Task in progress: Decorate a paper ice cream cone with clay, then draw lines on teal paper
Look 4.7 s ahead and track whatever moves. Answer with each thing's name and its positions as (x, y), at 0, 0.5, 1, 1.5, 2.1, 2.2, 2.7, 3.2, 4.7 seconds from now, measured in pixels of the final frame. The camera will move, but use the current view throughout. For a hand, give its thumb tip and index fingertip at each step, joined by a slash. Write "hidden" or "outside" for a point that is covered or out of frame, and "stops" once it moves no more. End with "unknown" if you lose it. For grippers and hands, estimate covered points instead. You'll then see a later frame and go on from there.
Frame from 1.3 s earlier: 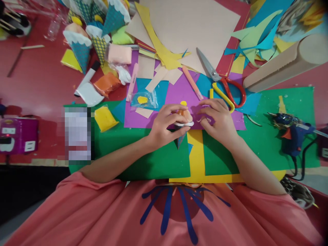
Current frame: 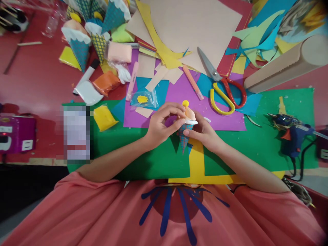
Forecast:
teal paper ice cream cone with peach swirl, yellow ball and white clay rim: (186, 126) (186, 125) (187, 125) (190, 122) (192, 120) (190, 120) (188, 128) (187, 130) (189, 127)
left hand: (185, 119)/(184, 118) (187, 124)/(187, 119) (185, 122)/(184, 122) (183, 123)/(185, 116) (189, 126)/(184, 115) (188, 124)/(183, 115) (187, 133)/(188, 126) (189, 132)/(190, 129) (188, 133)/(187, 129)
right hand: (182, 132)/(180, 111) (183, 132)/(182, 111) (183, 131)/(182, 111) (188, 130)/(187, 110) (186, 130)/(193, 104) (187, 130)/(192, 103) (187, 134)/(181, 114) (188, 127)/(179, 116) (189, 131)/(186, 113)

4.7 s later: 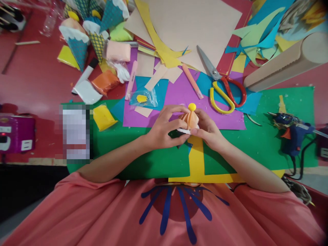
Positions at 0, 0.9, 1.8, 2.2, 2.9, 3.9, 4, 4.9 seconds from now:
teal paper ice cream cone with peach swirl, yellow ball and white clay rim: (189, 126) (188, 127) (188, 130) (192, 119) stops
left hand: (188, 132)/(186, 129) (188, 131)/(185, 128) (187, 139)/(187, 127) (193, 136)/(189, 106) (195, 127)/(190, 111) (193, 123)/(198, 114) (193, 124)/(199, 116) (193, 124)/(197, 118)
right hand: (188, 131)/(186, 112) (193, 123)/(186, 113) (189, 129)/(183, 120) (196, 122)/(197, 109) (199, 118)/(199, 98) (199, 118)/(197, 95) (199, 117)/(197, 97) (203, 118)/(198, 98)

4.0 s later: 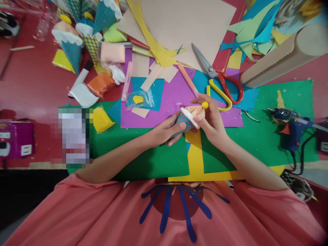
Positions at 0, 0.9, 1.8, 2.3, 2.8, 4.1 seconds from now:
left hand: (190, 123)/(196, 115) (189, 123)/(195, 117) (189, 120)/(187, 123) (188, 119)/(189, 123) (187, 119)/(191, 124) (188, 117)/(191, 128)
right hand: (195, 116)/(193, 96) (199, 116)/(194, 96) (196, 115)/(195, 95) (202, 115)/(200, 87) (203, 115)/(200, 91) (196, 120)/(196, 90)

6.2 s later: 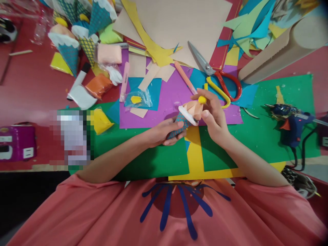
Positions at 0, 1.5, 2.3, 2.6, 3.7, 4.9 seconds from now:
left hand: (189, 122)/(186, 128) (187, 119)/(186, 133) (191, 123)/(188, 119) (187, 120)/(190, 123) (187, 119)/(185, 123) (188, 119)/(188, 118)
right hand: (200, 113)/(193, 90) (193, 117)/(191, 91) (192, 121)/(195, 90) (191, 121)/(194, 87) (205, 102)/(202, 91) (189, 118)/(194, 85)

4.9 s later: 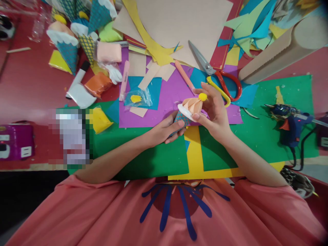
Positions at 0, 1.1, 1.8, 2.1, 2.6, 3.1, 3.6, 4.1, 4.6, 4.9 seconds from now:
left hand: (189, 118)/(188, 118) (186, 118)/(187, 121) (190, 120)/(189, 117) (186, 119)/(187, 126) (188, 120)/(186, 121) (189, 120)/(188, 123) (187, 117)/(187, 127) (188, 119)/(188, 128) (189, 119)/(188, 130) (186, 116)/(187, 125)
right hand: (189, 118)/(195, 84) (192, 119)/(197, 90) (191, 116)/(200, 89) (195, 115)/(201, 89) (189, 119)/(196, 92) (190, 119)/(196, 93) (189, 121)/(197, 91) (189, 119)/(198, 90) (191, 116)/(199, 90) (196, 115)/(198, 104)

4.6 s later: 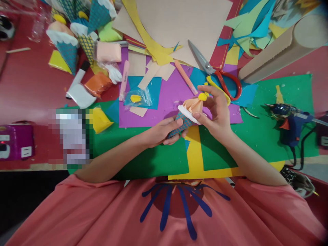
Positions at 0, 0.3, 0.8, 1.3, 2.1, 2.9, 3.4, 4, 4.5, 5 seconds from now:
left hand: (188, 118)/(187, 130) (186, 116)/(187, 124) (187, 117)/(187, 118) (187, 116)/(185, 127) (186, 116)/(184, 130) (186, 116)/(185, 130) (186, 114)/(184, 127) (184, 113)/(185, 122) (186, 113)/(184, 127) (186, 110)/(184, 131)
right hand: (191, 116)/(199, 89) (196, 115)/(198, 104) (190, 117)/(190, 115) (195, 115)/(191, 115) (193, 118)/(192, 116) (197, 113)/(190, 115) (195, 111)/(195, 111) (193, 114)/(193, 115) stops

